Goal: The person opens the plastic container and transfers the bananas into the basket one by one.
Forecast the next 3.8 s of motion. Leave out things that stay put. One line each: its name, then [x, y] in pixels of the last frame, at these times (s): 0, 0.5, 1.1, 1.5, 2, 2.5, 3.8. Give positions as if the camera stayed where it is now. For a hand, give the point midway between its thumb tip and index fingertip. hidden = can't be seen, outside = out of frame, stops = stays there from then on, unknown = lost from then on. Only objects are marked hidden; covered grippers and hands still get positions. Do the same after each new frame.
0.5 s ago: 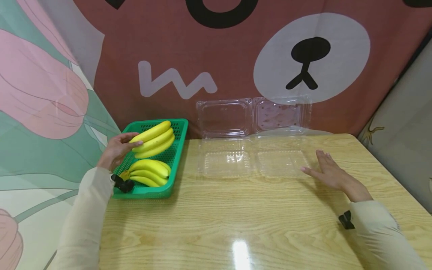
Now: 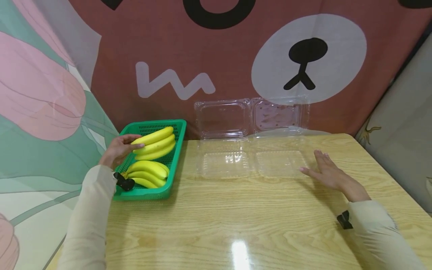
bunch of three yellow bananas: [156, 143] [155, 145] [158, 146] [156, 150] [155, 150] [157, 151] [158, 152]
left hand: [145, 141] [145, 142] [149, 142] [148, 145] [145, 146] [144, 149] [144, 152]

